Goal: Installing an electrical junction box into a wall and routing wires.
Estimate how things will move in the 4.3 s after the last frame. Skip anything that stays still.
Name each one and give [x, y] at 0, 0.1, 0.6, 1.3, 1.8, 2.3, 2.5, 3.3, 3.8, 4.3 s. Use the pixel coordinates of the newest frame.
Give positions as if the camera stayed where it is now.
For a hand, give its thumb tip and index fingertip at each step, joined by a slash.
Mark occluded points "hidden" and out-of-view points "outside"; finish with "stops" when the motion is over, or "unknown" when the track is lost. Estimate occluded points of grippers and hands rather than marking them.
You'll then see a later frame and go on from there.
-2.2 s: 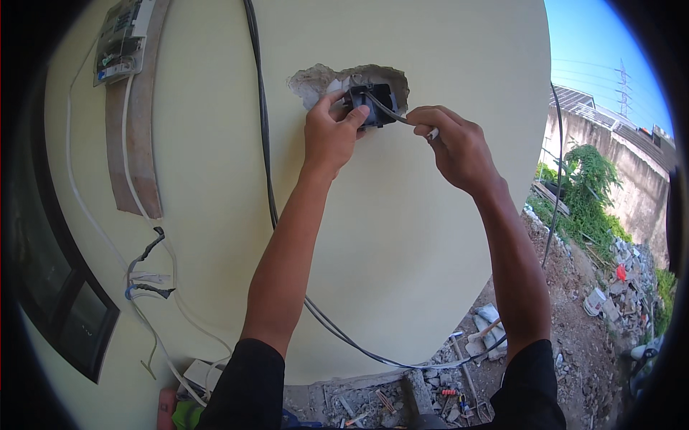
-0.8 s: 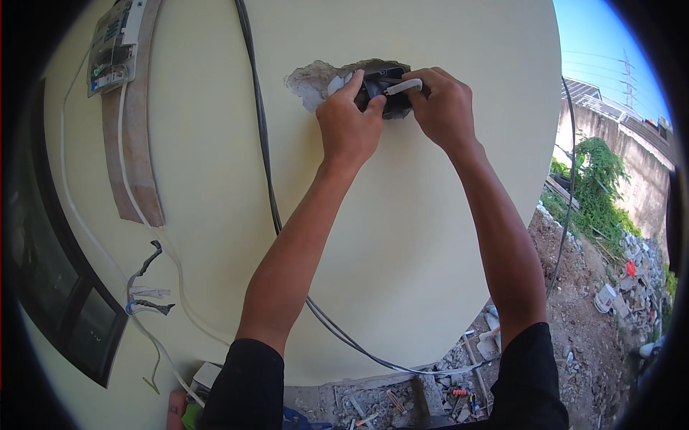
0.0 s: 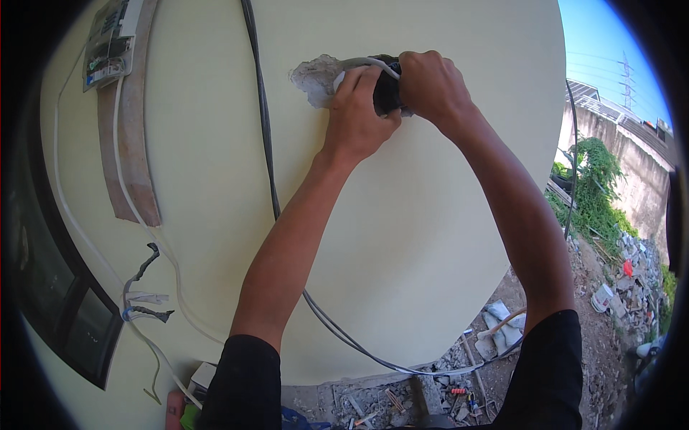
short grey electrical cable: [372, 61] [365, 49] [370, 72] stops
left hand: [394, 109]/[380, 68] [397, 108]/[384, 67] [387, 110]/[379, 63] [393, 104]/[365, 72] [394, 103]/[368, 72] [384, 100]/[370, 83] [379, 85]/[368, 85] [369, 85]/[363, 81] [366, 83]/[357, 82] [370, 79]/[367, 91]
right hand: [409, 82]/[412, 82] [409, 75]/[411, 75] [424, 113]/[415, 65] [405, 105]/[405, 62] [392, 89]/[398, 56] [386, 87]/[400, 47] [402, 109]/[408, 74] [408, 92]/[424, 88] [408, 90]/[420, 88] [395, 59]/[401, 59]

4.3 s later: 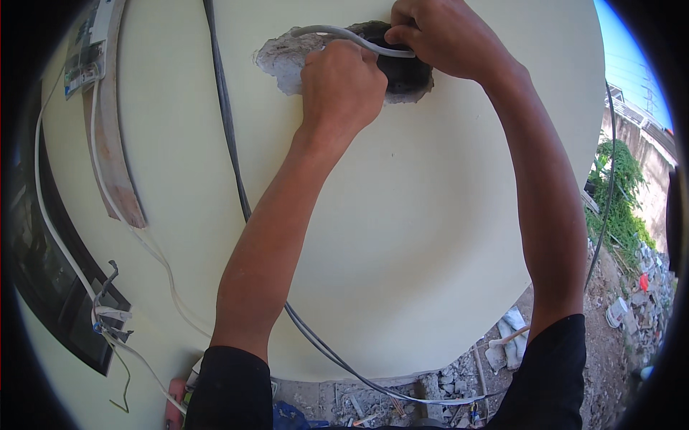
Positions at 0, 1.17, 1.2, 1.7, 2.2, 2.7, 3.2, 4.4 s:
short grey electrical cable: [353, 37] [353, 37] [353, 37] [353, 37] [353, 37] [353, 37] [336, 52] [388, 12]
left hand: [367, 56]/[366, 72] [381, 68]/[367, 83] [380, 66]/[365, 80] [369, 64]/[362, 71] [375, 73]/[357, 69] [371, 65]/[359, 63] [363, 76]/[352, 72] [375, 64]/[355, 57]
right hand: [393, 26]/[404, 28] [412, 30]/[430, 37] [403, 31]/[424, 39] [383, 33]/[410, 33] [366, 36]/[384, 28] [378, 35]/[403, 21] [356, 76]/[366, 63] [429, 62]/[430, 44]

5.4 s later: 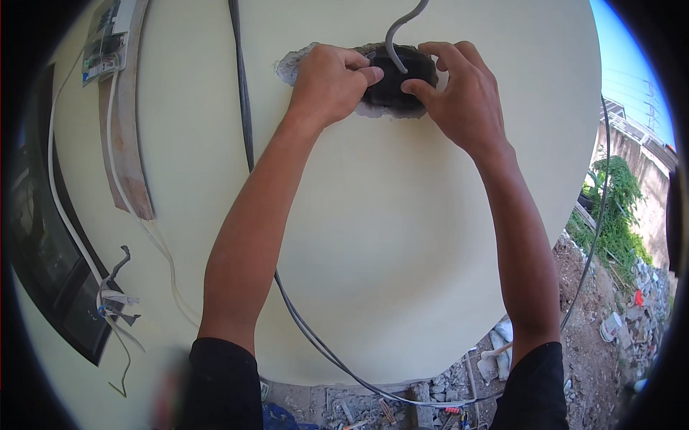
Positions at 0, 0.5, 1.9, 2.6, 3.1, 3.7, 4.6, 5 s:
left hand: [374, 70]/[365, 69] [378, 67]/[369, 69] [357, 350]/[355, 340] [379, 66]/[376, 62] [378, 62]/[368, 65] [373, 54]/[360, 69] [379, 56]/[362, 79] [379, 57]/[365, 80]
right hand: [411, 81]/[420, 47] [403, 88]/[410, 45] [469, 354]/[475, 349] [424, 49]/[434, 51] [407, 49]/[419, 55] [445, 55]/[452, 66] [405, 47]/[421, 55] [437, 49]/[441, 57]

